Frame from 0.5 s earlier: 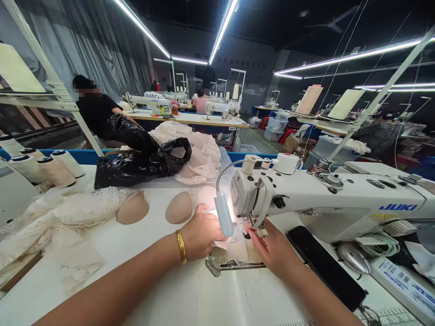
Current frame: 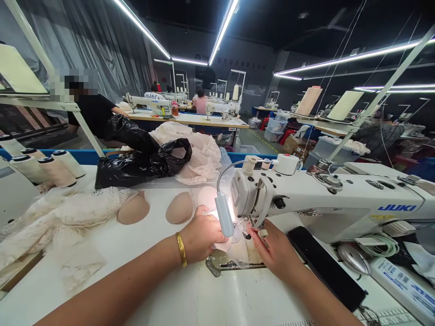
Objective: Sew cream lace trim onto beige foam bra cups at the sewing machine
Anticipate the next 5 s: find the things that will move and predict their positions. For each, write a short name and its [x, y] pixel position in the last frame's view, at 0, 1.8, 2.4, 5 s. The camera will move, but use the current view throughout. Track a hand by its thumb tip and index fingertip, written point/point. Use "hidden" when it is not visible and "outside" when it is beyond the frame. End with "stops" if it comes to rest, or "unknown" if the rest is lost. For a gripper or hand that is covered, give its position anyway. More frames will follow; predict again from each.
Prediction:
lace-covered bra cup: [223, 230] [208, 204] [205, 208] [35, 183]
left hand: [215, 241]/[223, 244] [210, 219]/[214, 224] [221, 234]/[226, 242] outside
right hand: [256, 236]/[248, 233] [244, 240]/[237, 240] [245, 239]/[235, 237] unknown

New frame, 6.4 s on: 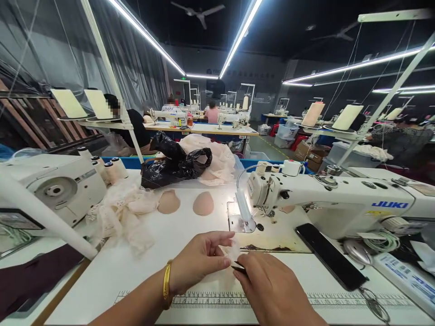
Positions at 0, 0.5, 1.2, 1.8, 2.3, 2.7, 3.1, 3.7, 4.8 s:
black thread snips: [239, 268] [251, 255] [228, 252] [263, 250] [289, 249] stops
cream lace piece: [230, 258] [195, 236] [224, 251] [211, 249] [203, 259] [203, 256] [220, 262] [234, 243] [241, 270]
cream lace piece: [219, 279] [189, 249] [214, 279] [171, 248] stops
beige foam bra cup: [169, 202] [169, 202] [169, 202] [169, 202] [169, 202] [169, 202] [167, 199] [196, 216] [246, 279]
left hand: [235, 266]/[236, 235] [193, 206]/[190, 196] [242, 267]/[242, 241] [159, 195]/[160, 186] [192, 265]/[187, 265] [204, 258]/[199, 265] [178, 212]/[178, 202] [193, 206]/[188, 208] [229, 257]/[244, 249]
right hand: [240, 267]/[237, 270] [251, 259]/[245, 246] [245, 256]/[234, 255] [269, 251]/[267, 239] [201, 241]/[194, 245] [214, 241]/[215, 250] [230, 228]/[233, 239] [233, 226]/[231, 233] [263, 256]/[264, 266]

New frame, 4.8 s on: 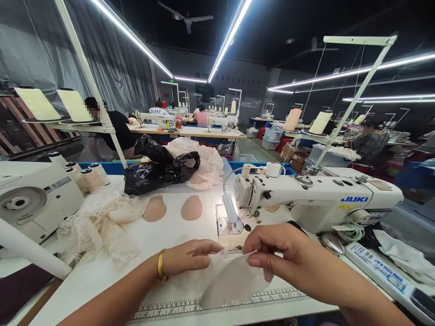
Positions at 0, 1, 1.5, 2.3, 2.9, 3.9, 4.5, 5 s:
cream lace piece: [228, 272] [221, 265] [213, 240] [230, 236] [233, 234] [232, 227] [225, 225] [218, 252]
beige foam bra cup: [232, 281] [225, 275] [217, 238] [232, 232] [234, 231] [234, 224] [226, 223] [220, 252]
left hand: [215, 260]/[232, 251] [221, 264]/[207, 255] [212, 257]/[210, 259] [225, 240]/[222, 248] [229, 237]/[232, 241] [232, 227]/[233, 231] [223, 225]/[227, 227] [219, 257]/[224, 261]
right hand: [247, 256]/[247, 266] [243, 243]/[231, 234] [228, 242]/[226, 249] [244, 239]/[234, 245] [245, 239]/[237, 244] [246, 233]/[238, 234] [244, 231]/[239, 236] [227, 251]/[228, 234]

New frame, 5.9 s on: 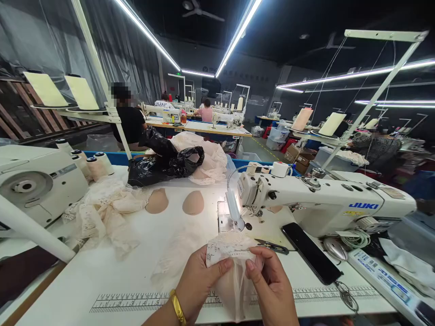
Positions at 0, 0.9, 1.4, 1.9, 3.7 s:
cream lace piece: [231, 254] [225, 252] [231, 254] [227, 243] [242, 249]
beige foam bra cup: [233, 282] [236, 261] [237, 260] [234, 249] [239, 236]
left hand: [236, 258]/[234, 247] [224, 235]/[227, 233] [229, 234]/[235, 236] [229, 228]/[237, 229] [227, 248]/[220, 247]
right hand: [249, 258]/[249, 252] [245, 263]/[248, 239] [246, 259]/[251, 236] [247, 267]/[251, 234] unknown

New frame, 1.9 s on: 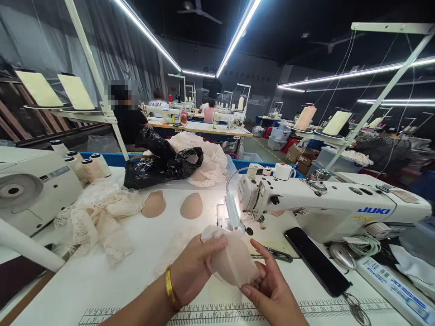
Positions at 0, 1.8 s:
cream lace piece: [226, 253] [242, 257]
beige foam bra cup: [233, 260] [239, 243]
left hand: [227, 238]/[237, 238] [226, 256]/[219, 256]

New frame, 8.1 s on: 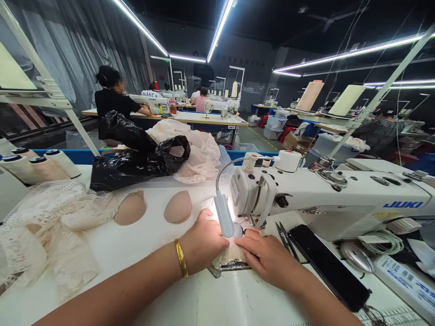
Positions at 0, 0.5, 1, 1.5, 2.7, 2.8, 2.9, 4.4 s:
cream lace piece: [228, 235] [208, 211] stops
cream lace piece: [150, 258] [150, 258] [160, 279] outside [176, 287] [176, 291] [176, 291] [219, 254]
beige foam bra cup: [224, 228] [208, 209] stops
beige foam bra cup: [178, 207] [178, 207] [178, 207] [178, 207] [184, 213] [180, 216] [178, 231] [221, 244]
right hand: [248, 246]/[236, 248] [245, 244]/[235, 243] [232, 263]/[227, 270] [182, 294]/[161, 314] [204, 246]/[208, 257] [204, 246]/[209, 256] [205, 245]/[209, 256] [233, 254]/[229, 263]

